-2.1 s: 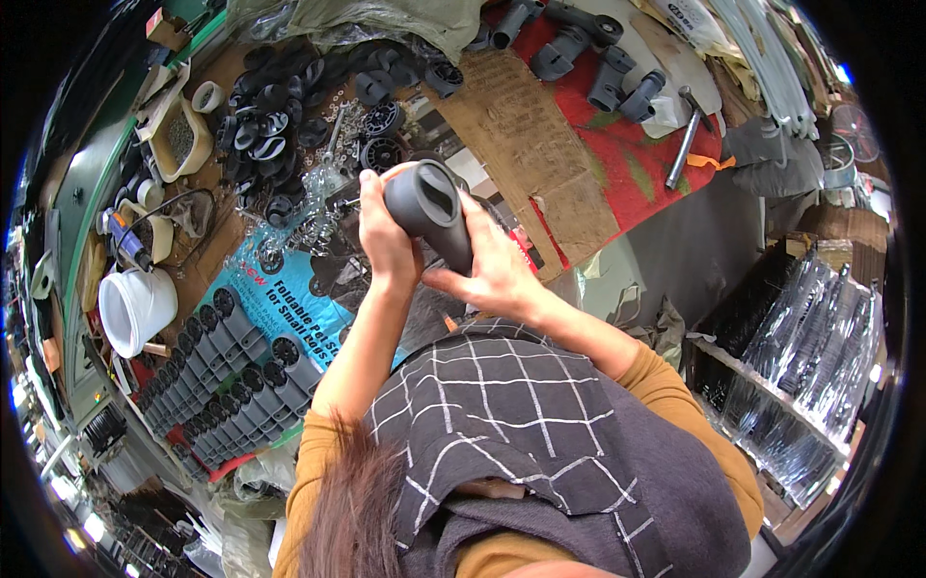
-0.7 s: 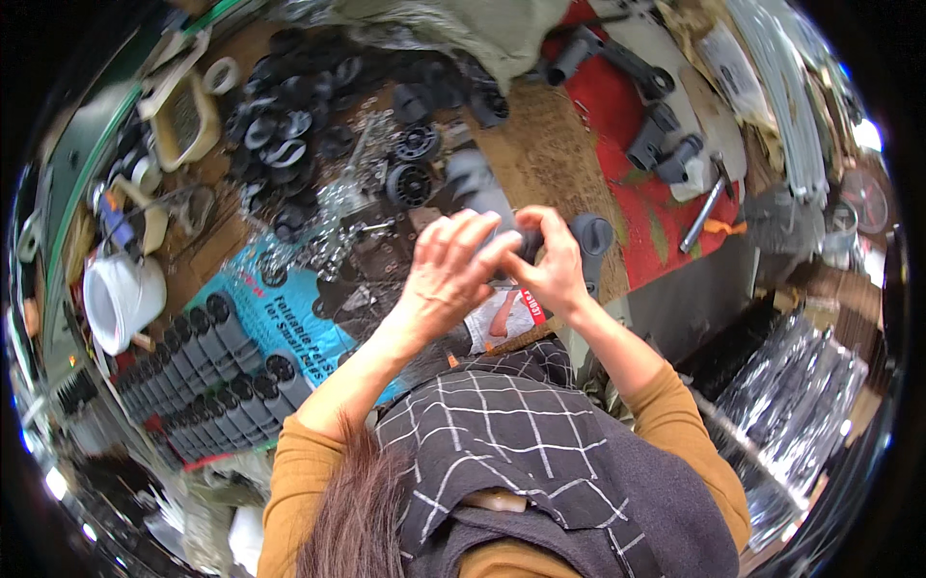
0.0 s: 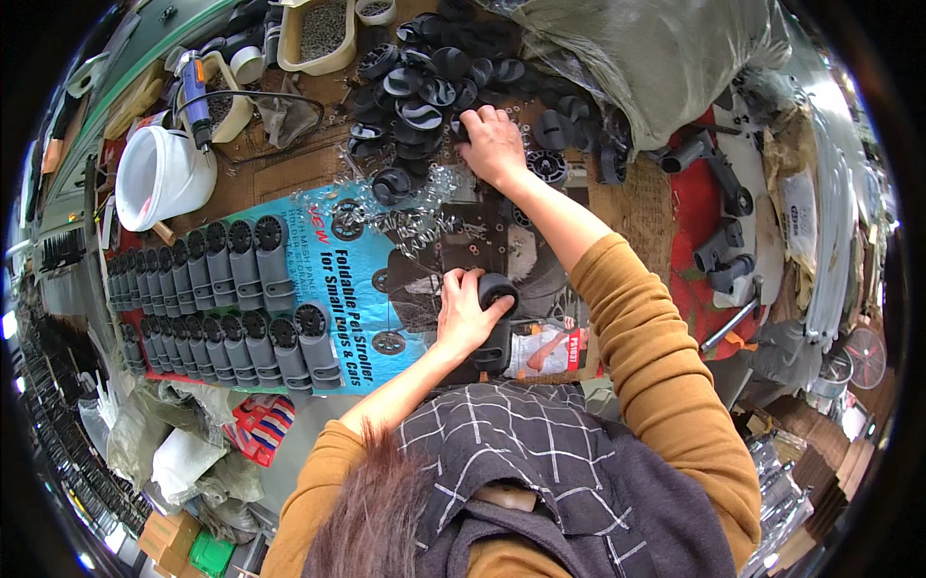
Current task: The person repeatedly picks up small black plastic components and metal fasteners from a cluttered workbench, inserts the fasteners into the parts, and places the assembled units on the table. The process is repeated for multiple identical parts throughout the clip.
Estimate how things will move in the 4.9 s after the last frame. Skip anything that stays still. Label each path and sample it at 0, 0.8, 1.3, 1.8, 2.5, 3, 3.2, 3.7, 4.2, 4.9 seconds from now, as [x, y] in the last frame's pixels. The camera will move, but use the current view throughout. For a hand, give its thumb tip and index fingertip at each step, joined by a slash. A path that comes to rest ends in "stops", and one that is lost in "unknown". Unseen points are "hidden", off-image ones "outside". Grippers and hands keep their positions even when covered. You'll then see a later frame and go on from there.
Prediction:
grey plastic stroller joint: [493, 318] [490, 329] [494, 322] [495, 323] [500, 329] [502, 333] [503, 331] [543, 326] [565, 357] [571, 383]
round black plastic cap: [463, 130] [490, 300] [490, 290] [488, 295] [486, 307] [487, 308] [486, 308] [512, 272] [524, 292] [548, 319]
left hand: [508, 301]/[479, 273] [479, 306]/[465, 290] [477, 295]/[475, 265] [477, 303]/[476, 273] [478, 324]/[478, 289] [475, 326]/[475, 292] [482, 331]/[474, 296] [489, 258]/[491, 245] [472, 247]/[509, 262] [517, 268]/[537, 291]
right hand: [463, 138]/[469, 122] [502, 304]/[513, 304] [500, 299]/[505, 276] [498, 302]/[502, 281] [493, 314]/[498, 292] [490, 311]/[496, 297] [486, 306]/[495, 296] [489, 335]/[495, 299] [504, 350]/[520, 311] [503, 379]/[562, 339]

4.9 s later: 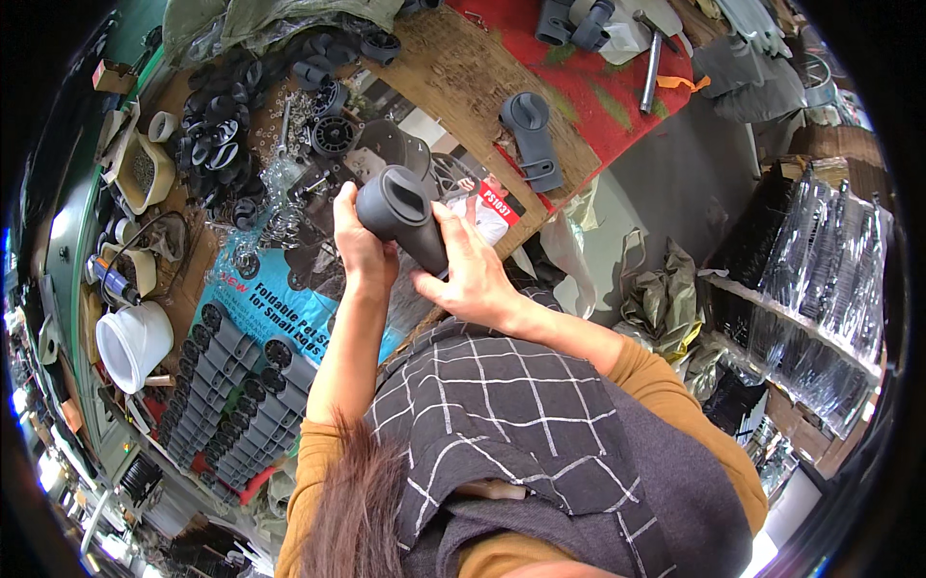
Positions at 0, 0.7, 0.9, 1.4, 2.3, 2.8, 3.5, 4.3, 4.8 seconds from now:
grey plastic stroller joint: [531, 139] [521, 136] [441, 137] [476, 151] [556, 270] hidden hidden hidden hidden
grey plastic stroller joint: [405, 221] [419, 235] [438, 220] [407, 240] [447, 253] [515, 283] hidden hidden hidden
grey plastic stroller joint: [556, 20] [556, 20] [556, 20] [556, 20] [556, 20] [556, 20] [556, 20] [423, 187] [409, 243]
left hand: [342, 183]/[376, 183] [435, 225]/[388, 181] [450, 208]/[413, 168] [418, 218]/[375, 189] [462, 241]/[427, 197] [493, 270]/[487, 231] [416, 241]/[411, 225] [374, 158]/[374, 157] [399, 221]/[364, 213]
right hand: [413, 277]/[434, 199] [520, 149]/[542, 128] [491, 180]/[510, 161] [507, 158]/[468, 154] [571, 275]/[575, 274] [507, 297]/[507, 278] [579, 164]/[583, 163] [454, 170]/[435, 155] [263, 87]/[275, 79]

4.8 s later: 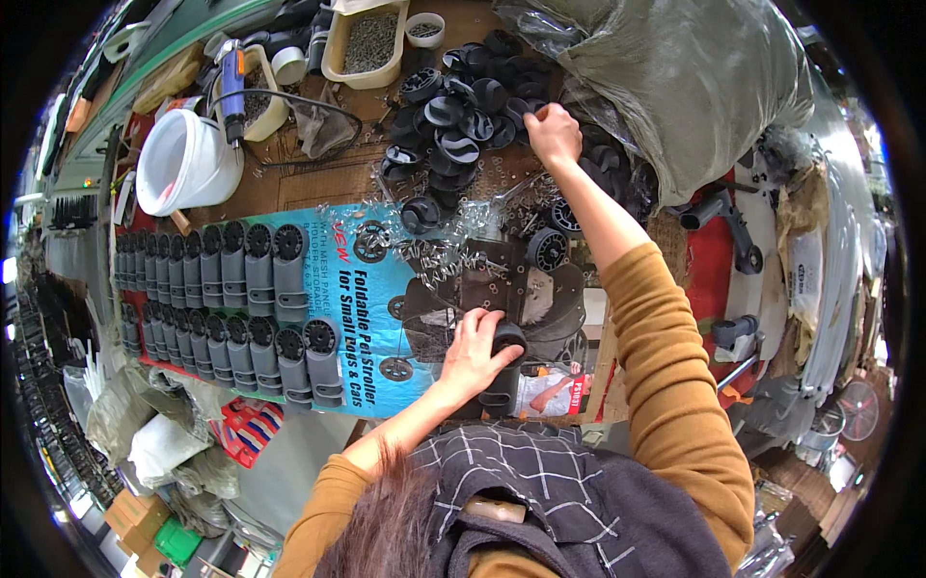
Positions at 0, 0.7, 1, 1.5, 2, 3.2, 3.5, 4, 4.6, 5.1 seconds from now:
grey plastic stroller joint: [503, 364] [501, 366] [501, 366] [501, 366] [496, 360] [513, 335] [520, 357] [529, 390] [582, 377] [634, 374]
round black plastic cap: [521, 113] [535, 142] [513, 112] [514, 348] [505, 335] [522, 315] [539, 333] [550, 364] [596, 367] [653, 347]
left hand: [517, 349]/[497, 311] [488, 314]/[481, 302] [476, 319]/[471, 308] [495, 339]/[489, 334] [493, 342]/[486, 312] [507, 323]/[492, 291] [495, 295]/[511, 290] [500, 310]/[532, 321] [568, 307]/[582, 327] [543, 315]/[538, 307]
right hand: [528, 116]/[540, 119] [534, 137]/[541, 138] [514, 107]/[522, 106] [527, 346]/[528, 347] [513, 340]/[523, 328] [492, 371]/[515, 340] [501, 391]/[507, 356] [536, 386]/[546, 360] [544, 400]/[588, 367] [696, 324]/[719, 347]

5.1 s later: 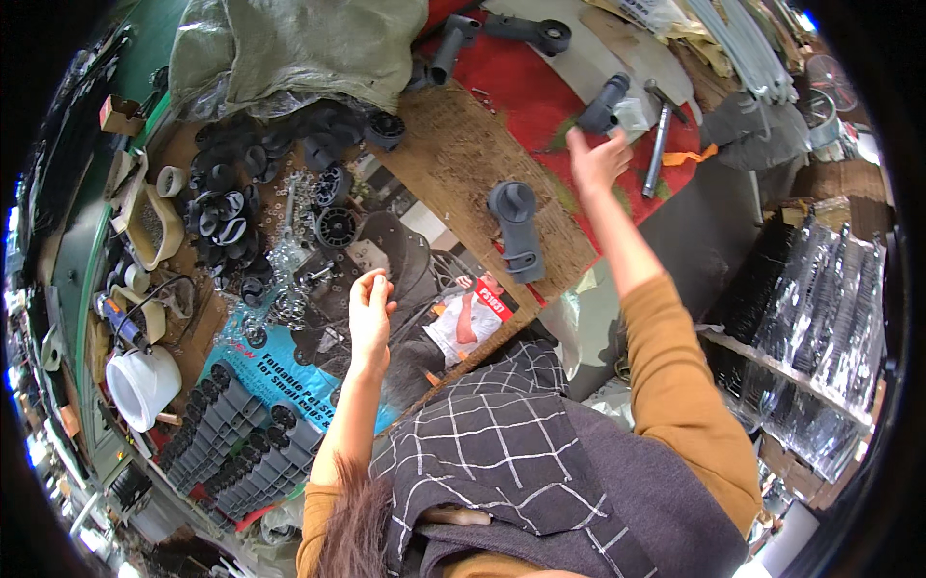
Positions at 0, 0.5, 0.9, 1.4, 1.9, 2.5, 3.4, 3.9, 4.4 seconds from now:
grey plastic stroller joint: [603, 105] [450, 250] [396, 317] [389, 330] [377, 342] [395, 332] [402, 330] [343, 320] [354, 343]
round black plastic cap: hidden hidden hidden [239, 226] [345, 305] [385, 305] [391, 306] [340, 291] [351, 314]
left hand: [381, 274]/[384, 269] [440, 282]/[397, 222] [379, 314]/[362, 294] [360, 297]/[348, 284] [349, 321]/[343, 308] [380, 318]/[362, 302] [393, 324]/[376, 296] [313, 316]/[316, 286] [285, 324]/[335, 302]
right hand: [565, 136]/[613, 133] [471, 239]/[446, 201] [305, 192]/[313, 184] [252, 229]/[249, 222] [359, 318]/[357, 292] [396, 300]/[402, 285] [391, 304]/[395, 288] [361, 350]/[369, 324] [364, 376]/[370, 338]

